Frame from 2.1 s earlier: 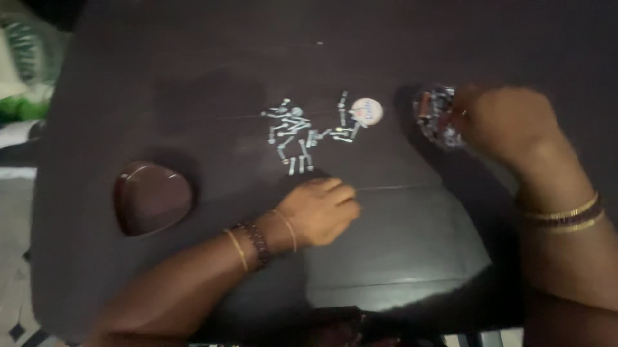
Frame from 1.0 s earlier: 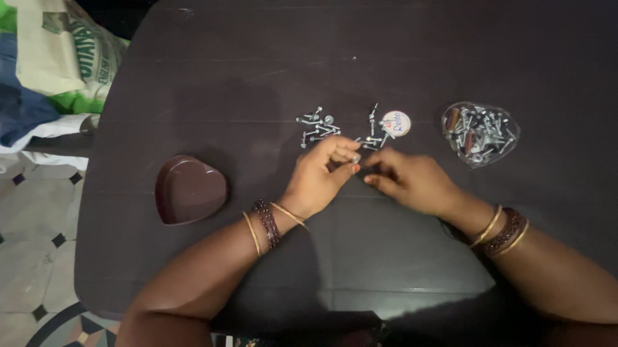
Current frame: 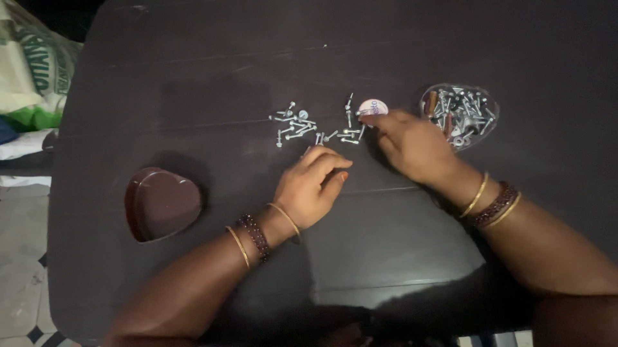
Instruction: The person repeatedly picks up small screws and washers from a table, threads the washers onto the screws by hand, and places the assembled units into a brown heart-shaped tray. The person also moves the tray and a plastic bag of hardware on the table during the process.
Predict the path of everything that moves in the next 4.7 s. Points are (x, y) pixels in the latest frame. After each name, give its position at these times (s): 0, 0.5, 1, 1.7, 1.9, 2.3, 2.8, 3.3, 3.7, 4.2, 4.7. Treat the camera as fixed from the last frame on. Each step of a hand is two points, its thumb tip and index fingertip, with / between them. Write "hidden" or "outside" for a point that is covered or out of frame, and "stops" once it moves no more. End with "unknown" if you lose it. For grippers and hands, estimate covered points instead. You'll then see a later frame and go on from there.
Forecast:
left hand: (344, 175)/(347, 163) (341, 175)/(344, 166) (347, 184)/(348, 169) (334, 167)/(334, 158) (334, 168)/(337, 159) (338, 172)/(343, 159) (337, 170)/(341, 157) (341, 176)/(343, 159) (344, 180)/(345, 157) (340, 177)/(343, 166) (331, 167)/(332, 152)
right hand: (383, 137)/(367, 116) (370, 161)/(356, 154) (363, 152)/(366, 151) (355, 178)/(354, 172) (355, 178)/(354, 172) (357, 169)/(356, 156) (359, 161)/(351, 149) (355, 164)/(357, 168) (360, 151)/(362, 171) (355, 156)/(362, 182) (350, 174)/(351, 159)

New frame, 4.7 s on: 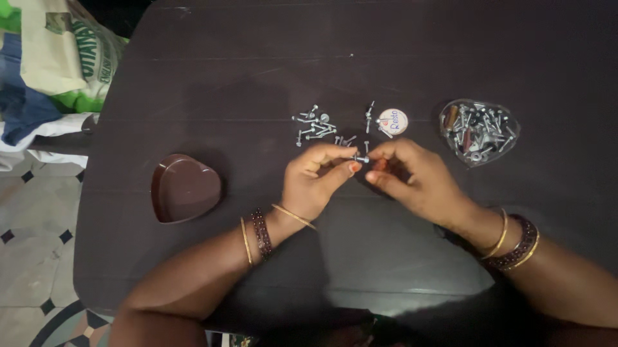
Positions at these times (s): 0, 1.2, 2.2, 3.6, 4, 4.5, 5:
silver screw with black washer: (361, 159) (364, 171) (364, 176) (363, 171) (361, 166) (364, 167) (367, 175)
left hand: (354, 167)/(356, 152) (360, 179)/(363, 165) (363, 184)/(366, 169) (362, 181)/(365, 168) (359, 174)/(363, 163) (361, 177)/(363, 164) (364, 182)/(366, 169)
right hand: (373, 175)/(374, 161) (376, 177)/(375, 179) (378, 169)/(378, 191) (379, 167)/(379, 186) (371, 172)/(376, 170) (381, 164)/(378, 169) (381, 166)/(376, 180)

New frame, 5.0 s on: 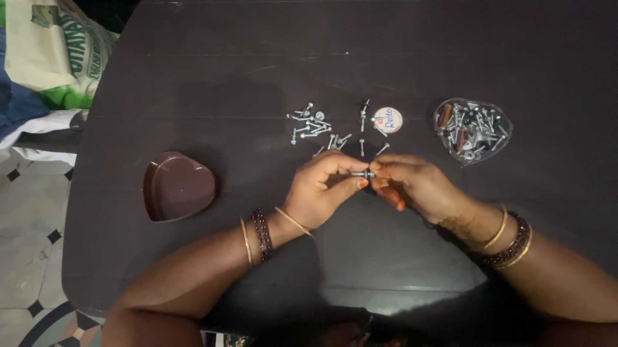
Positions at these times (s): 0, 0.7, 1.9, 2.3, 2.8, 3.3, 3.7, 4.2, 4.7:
left hand: (360, 181)/(362, 168) (358, 178)/(363, 165) (359, 182)/(363, 170) (360, 179)/(362, 167) (359, 179)/(360, 168) (357, 179)/(358, 167) (351, 172)/(354, 165) (361, 182)/(368, 173) (365, 195)/(367, 185)
right hand: (377, 165)/(372, 180) (375, 164)/(373, 187) (375, 166)/(369, 182) (372, 171)/(376, 171) (372, 167)/(374, 172) (368, 173)/(369, 176) (369, 184)/(366, 162) (496, 114)/(487, 102) (483, 116)/(476, 109)

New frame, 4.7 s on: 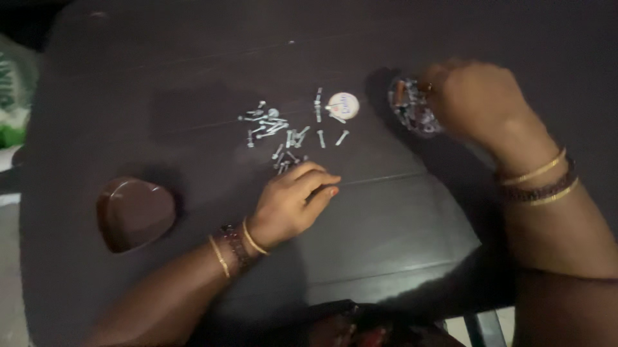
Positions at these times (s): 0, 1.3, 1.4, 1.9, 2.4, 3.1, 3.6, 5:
silver screw with dark tip: (319, 96) (319, 96) (319, 96) (319, 96) (319, 96) (319, 96) (319, 96) (341, 171)
small silver screw: (338, 119) (340, 140) (341, 139) hidden hidden hidden hidden hidden
left hand: (333, 190)/(334, 179) (305, 169)/(309, 157) (304, 168)/(311, 159) (309, 178)/(320, 169) (325, 181)/(327, 172) (277, 143)/(284, 135) (247, 133)/(254, 126) (332, 174)/(333, 174)
right hand: (436, 89)/(429, 82) (343, 151)/(341, 138) (341, 153)/(341, 139) (430, 72)/(421, 65) (439, 93)/(437, 91) (385, 110)/(371, 98) (350, 139)/(341, 117) (340, 181)/(339, 163)

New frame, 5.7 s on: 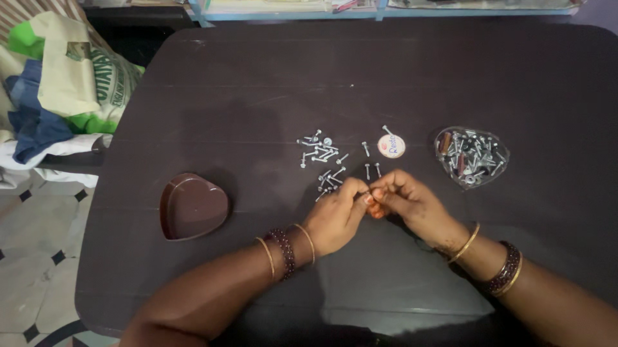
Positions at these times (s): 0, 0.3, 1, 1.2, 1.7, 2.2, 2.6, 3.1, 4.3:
left hand: (366, 200)/(361, 191) (365, 196)/(357, 195) (365, 197)/(367, 187) (363, 192)/(359, 189) (365, 201)/(360, 191) (354, 183)/(355, 191) (363, 196)/(358, 193) (359, 201)/(362, 185) (368, 225)/(366, 217)
right hand: (381, 192)/(373, 192) (374, 197)/(374, 191) (381, 194)/(377, 192) (379, 197)/(377, 191) (377, 197)/(372, 190) (376, 200)/(373, 187) (375, 203)/(370, 184) (383, 206)/(377, 192) (399, 191)/(396, 179)

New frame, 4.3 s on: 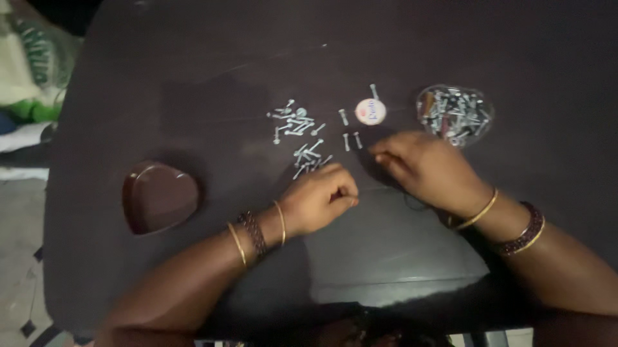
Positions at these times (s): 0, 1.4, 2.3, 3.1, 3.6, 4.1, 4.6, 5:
pile of silver screws: (300, 137) (300, 137) (300, 137) (331, 168) (341, 172) (338, 182) stops
left hand: (353, 200)/(350, 192) (347, 189)/(355, 185) (342, 186)/(348, 178) (349, 200)/(350, 159) (337, 172)/(340, 147) (322, 158)/(325, 151) (319, 154)/(325, 147) (339, 166)/(340, 149)
right hand: (382, 162)/(377, 149) (461, 106)/(458, 101) (359, 148)/(361, 115) (369, 163)/(357, 147) (431, 119)/(430, 115) (445, 107)/(439, 106) (358, 182)/(350, 160) (348, 181)/(348, 169)

